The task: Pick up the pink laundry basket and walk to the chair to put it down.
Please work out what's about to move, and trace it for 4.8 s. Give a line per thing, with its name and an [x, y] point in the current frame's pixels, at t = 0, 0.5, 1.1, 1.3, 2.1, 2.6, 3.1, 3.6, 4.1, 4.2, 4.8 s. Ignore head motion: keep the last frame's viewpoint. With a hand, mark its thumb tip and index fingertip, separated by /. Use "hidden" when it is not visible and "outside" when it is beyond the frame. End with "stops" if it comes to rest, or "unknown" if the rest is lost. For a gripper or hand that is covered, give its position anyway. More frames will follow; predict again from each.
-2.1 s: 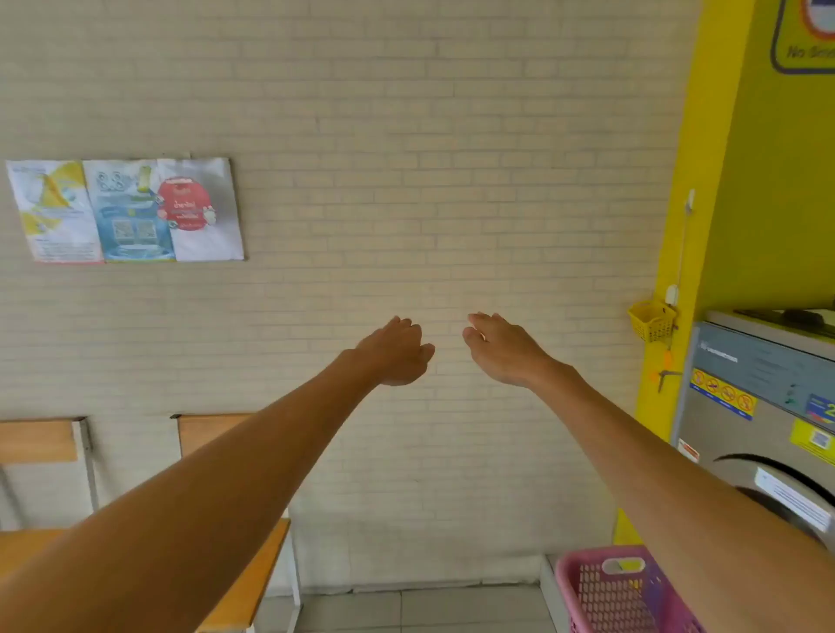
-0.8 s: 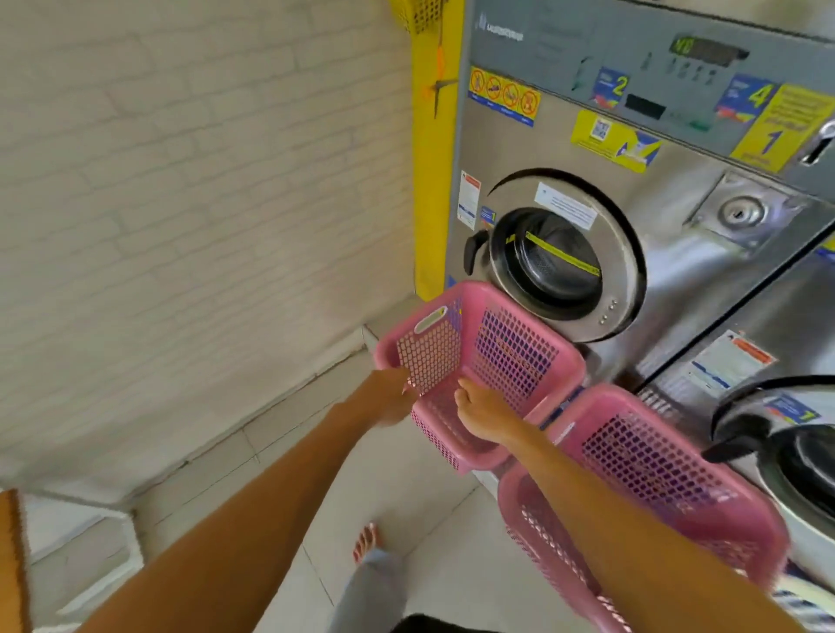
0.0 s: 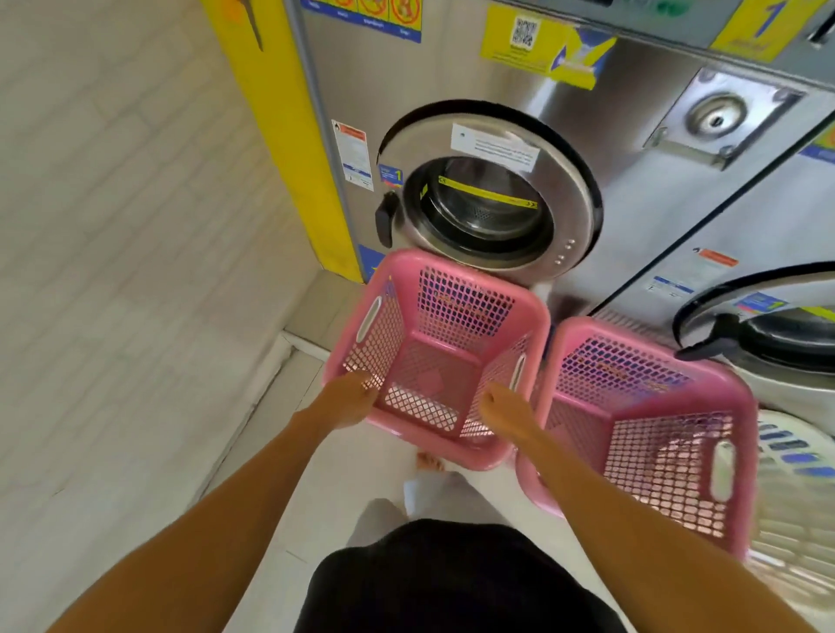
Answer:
pink laundry basket: [437, 359] [437, 359] [429, 360] [414, 383] [335, 484] outside outside outside hidden hidden hidden
left hand: [372, 385]/[370, 384] [368, 336]/[369, 321] [361, 337]/[359, 301] [342, 349]/[333, 321] [221, 561]/[167, 544] outside outside unknown
right hand: [488, 400]/[488, 403] [502, 383]/[519, 347] [524, 386]/[527, 334] [512, 383]/[516, 338] [393, 377]/[372, 348] outside outside outside unknown

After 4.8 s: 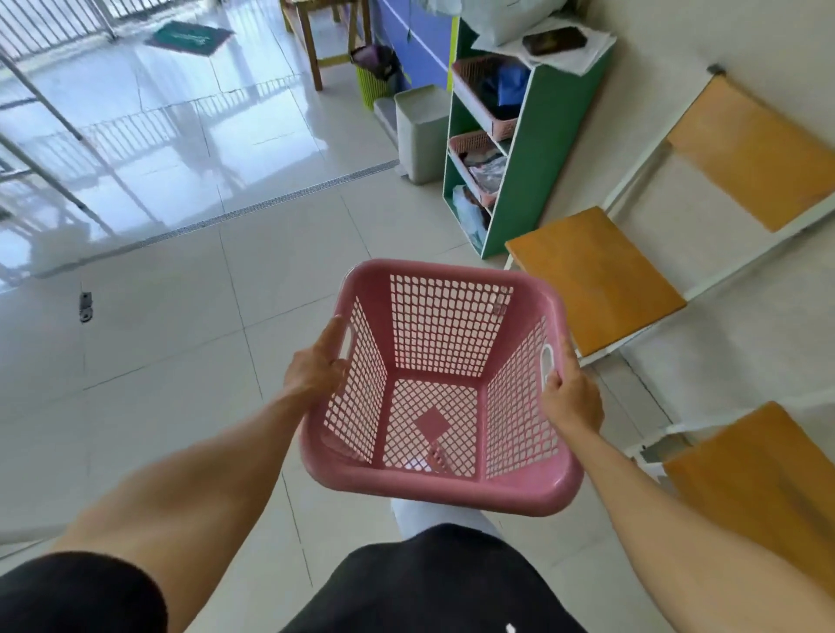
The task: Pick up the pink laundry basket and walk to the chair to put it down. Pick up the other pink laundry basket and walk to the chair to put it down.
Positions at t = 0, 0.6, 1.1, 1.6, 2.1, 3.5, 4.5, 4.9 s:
pink laundry basket: [444, 388] [466, 356] [463, 370] [474, 380] [480, 375] [483, 389] stops
left hand: [342, 358]/[342, 310] [399, 272]/[429, 233] [418, 277]/[428, 264] [437, 303]/[443, 292] [448, 297]/[455, 288] outside outside unknown
right hand: [558, 370]/[572, 328] [561, 373]/[590, 344] [532, 398]/[558, 394] [519, 417]/[527, 425] [523, 417]/[529, 419] outside outside unknown

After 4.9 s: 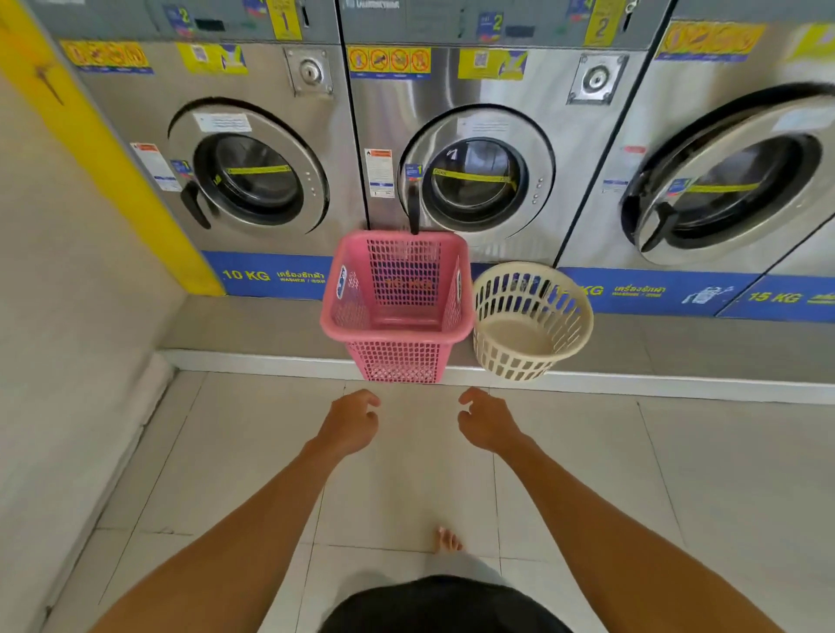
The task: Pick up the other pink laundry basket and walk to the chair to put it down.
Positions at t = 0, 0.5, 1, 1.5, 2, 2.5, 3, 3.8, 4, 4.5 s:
pink laundry basket: [398, 303] [398, 303] [398, 303] [398, 303] [400, 298] [376, 315] [330, 360] outside outside outside
left hand: [369, 415]/[378, 403] [378, 328]/[385, 324] [364, 273]/[370, 274] [346, 276]/[349, 268] [349, 280]/[339, 258] [313, 309]/[290, 289] [279, 401]/[214, 394] outside outside outside
right hand: [465, 415]/[462, 404] [460, 326]/[453, 318] [438, 283]/[438, 282] [435, 279]/[457, 265] [453, 287]/[468, 257] [424, 263]/[411, 239] [326, 281]/[311, 266] [203, 524]/[125, 542] outside outside

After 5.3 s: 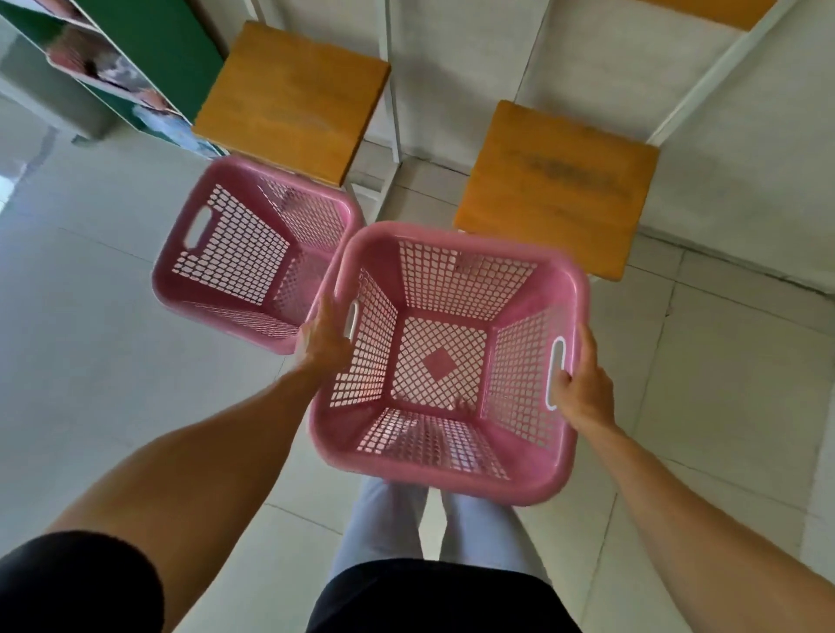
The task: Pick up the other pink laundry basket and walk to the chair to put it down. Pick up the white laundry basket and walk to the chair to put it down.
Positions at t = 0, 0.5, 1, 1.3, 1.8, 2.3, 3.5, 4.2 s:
pink laundry basket: [449, 363] [439, 350] [432, 332] [430, 326] [426, 321] [412, 292] stops
left hand: [337, 332]/[330, 288] [347, 316]/[351, 308] [345, 290]/[350, 294] [342, 283]/[349, 280] [369, 307]/[377, 284] [486, 391]/[502, 389] outside outside
right hand: [567, 370]/[587, 318] [525, 359]/[536, 350] [509, 347]/[515, 343] [510, 339]/[514, 334] [505, 357]/[511, 352] [586, 480]/[587, 472] outside outside

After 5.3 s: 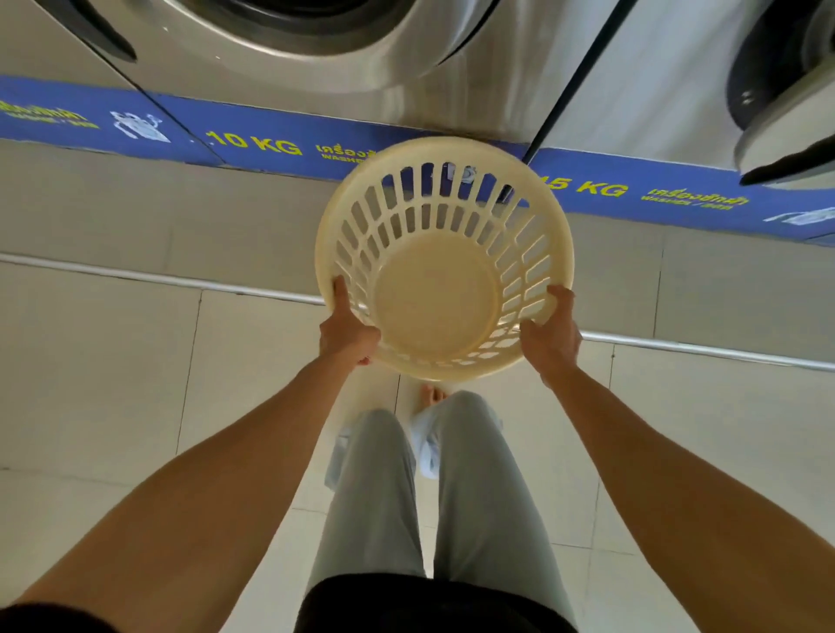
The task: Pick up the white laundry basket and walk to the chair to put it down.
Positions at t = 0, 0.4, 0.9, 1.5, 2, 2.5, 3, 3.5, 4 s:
round white laundry basket: [442, 261] [401, 342] [236, 508] outside outside outside outside outside outside
left hand: [374, 334]/[336, 277] [310, 424]/[257, 354] outside outside outside outside outside outside outside
right hand: [530, 324]/[551, 289] [524, 362]/[532, 304] [324, 496]/[301, 405] outside outside outside outside outside outside

